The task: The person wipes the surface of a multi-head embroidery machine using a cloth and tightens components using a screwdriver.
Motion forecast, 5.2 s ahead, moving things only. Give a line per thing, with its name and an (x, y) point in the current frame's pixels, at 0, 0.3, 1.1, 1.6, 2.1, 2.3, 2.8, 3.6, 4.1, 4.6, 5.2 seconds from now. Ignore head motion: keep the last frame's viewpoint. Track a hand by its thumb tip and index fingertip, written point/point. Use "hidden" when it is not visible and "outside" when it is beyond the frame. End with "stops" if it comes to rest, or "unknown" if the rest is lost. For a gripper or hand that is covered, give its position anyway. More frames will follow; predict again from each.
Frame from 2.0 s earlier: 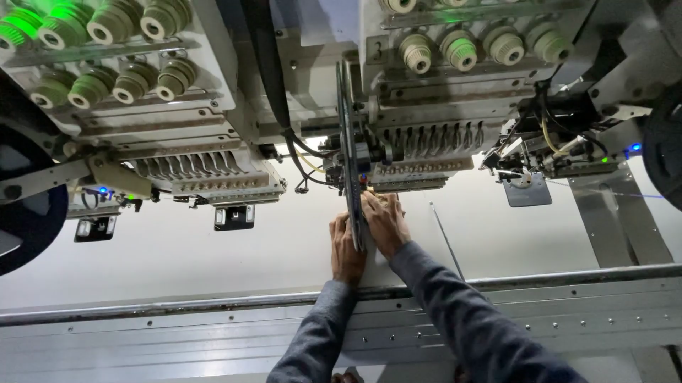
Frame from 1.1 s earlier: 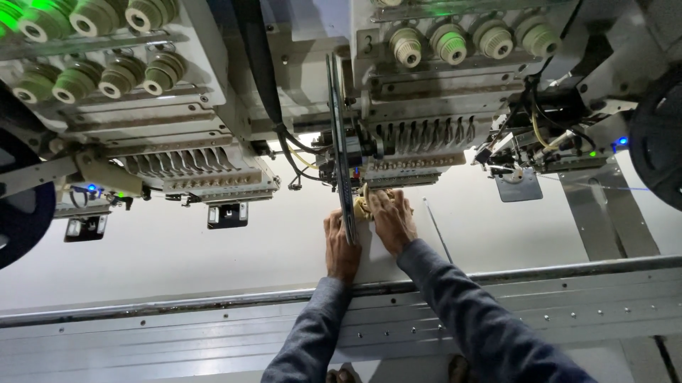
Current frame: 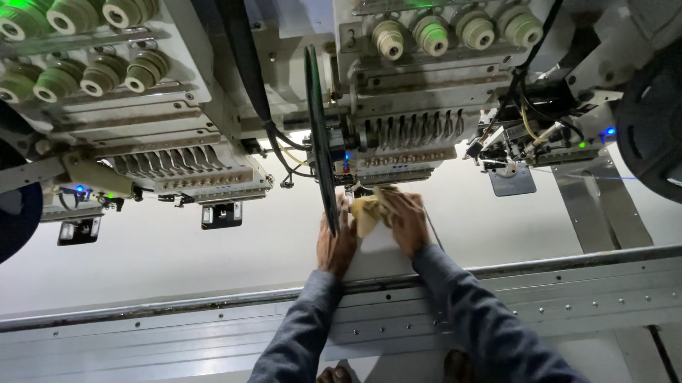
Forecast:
yellow cloth: (378, 210) (425, 219) (471, 206) (477, 213) (477, 213) (477, 213) (477, 213) (400, 207) (364, 206) (355, 201) (353, 204)
grey metal needle plate: hidden hidden hidden (378, 191) (362, 192) (361, 195) (367, 200) stops
left hand: (354, 220)/(348, 199) (373, 213)/(351, 189) (374, 210)/(357, 188) (375, 223)/(363, 192) (370, 220)/(356, 191) (371, 223)/(357, 192) (370, 229)/(360, 205) (364, 226)/(359, 205) (342, 222)/(345, 208) (329, 228)/(335, 199) (333, 218)/(340, 202)
right hand: (393, 214)/(380, 191) (441, 207)/(436, 195) (460, 208)/(472, 196) (397, 225)/(390, 213) (370, 213)/(369, 189) (370, 216)/(368, 191) (376, 230)/(372, 205) (407, 232)/(401, 217) (354, 239)/(350, 218) (343, 234)/(337, 218) (342, 234)/(350, 212)

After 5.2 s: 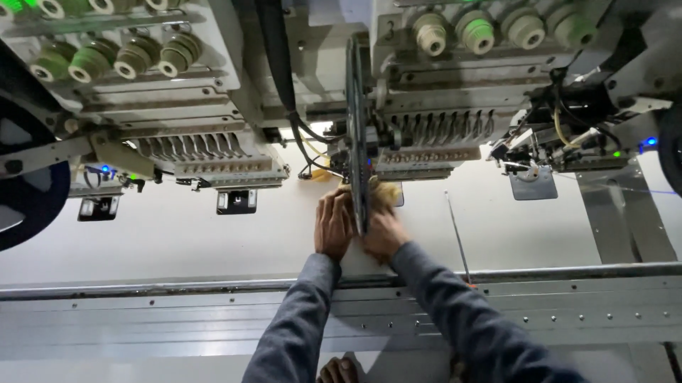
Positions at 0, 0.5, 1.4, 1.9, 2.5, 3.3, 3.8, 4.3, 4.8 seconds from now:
yellow cloth: (364, 198) (374, 215) (368, 219) (348, 229) (298, 226) stops
left hand: (344, 210)/(352, 195) (371, 216)/(371, 202) (360, 227)/(355, 199) (365, 230)/(366, 213) (307, 222)/(312, 220) (357, 231)/(353, 224) (375, 239)/(370, 240) (396, 276)/(406, 283) (396, 262)/(398, 263)
right hand: (351, 227)/(360, 205) (401, 226)/(397, 211) (380, 211)/(385, 184) (370, 235)/(348, 216) (398, 281)/(390, 287) (396, 279)/(397, 277) (403, 229)/(401, 224) (397, 190)/(396, 184) (398, 189)/(398, 184)

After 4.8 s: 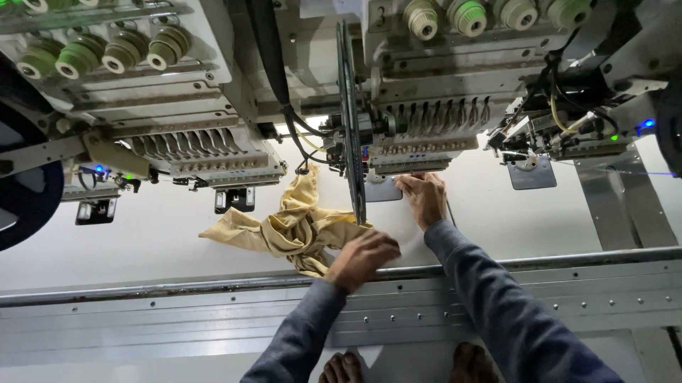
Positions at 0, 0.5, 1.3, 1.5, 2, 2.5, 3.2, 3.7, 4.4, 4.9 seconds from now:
left hand: (398, 255)/(400, 257) (375, 216)/(376, 215) stops

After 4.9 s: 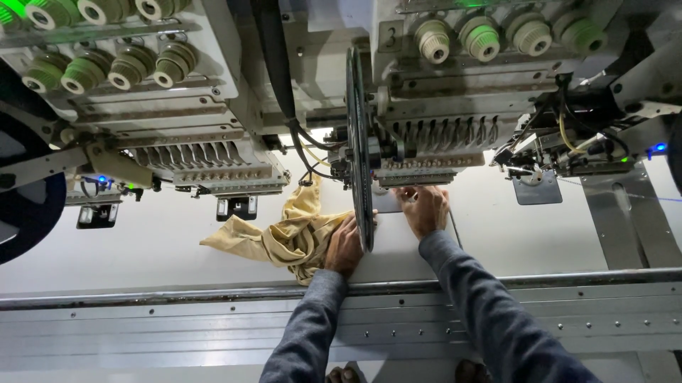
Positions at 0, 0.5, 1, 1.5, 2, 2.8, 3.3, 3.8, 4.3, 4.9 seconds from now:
left hand: (371, 228)/(375, 224) (373, 229)/(375, 226) (358, 207)/(358, 197) (368, 197)/(362, 193) (356, 210)/(353, 208) stops
right hand: (397, 190)/(404, 196) (400, 193)/(408, 199) (400, 193)/(405, 194) (399, 192)/(403, 193) (373, 201)/(371, 195) (383, 201)/(380, 206) (384, 201)/(381, 207) (387, 197)/(379, 204) (389, 200)/(388, 206) (384, 200)/(382, 205)

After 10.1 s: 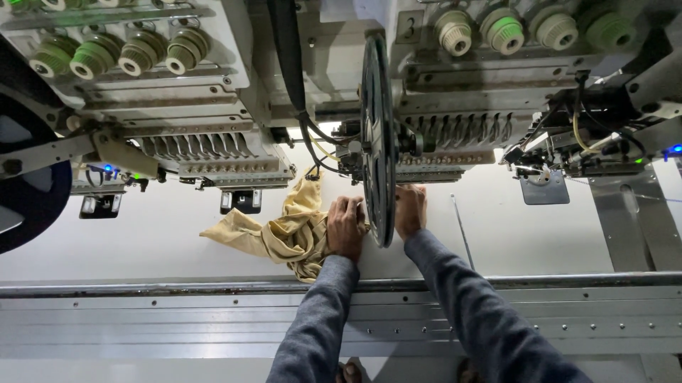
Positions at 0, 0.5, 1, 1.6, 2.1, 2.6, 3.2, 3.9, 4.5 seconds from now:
left hand: (361, 207)/(362, 202) (360, 207)/(362, 202) (360, 208)/(362, 201) (360, 207)/(362, 202) (360, 207)/(362, 201) (362, 209)/(364, 201) (367, 219)/(357, 184) stops

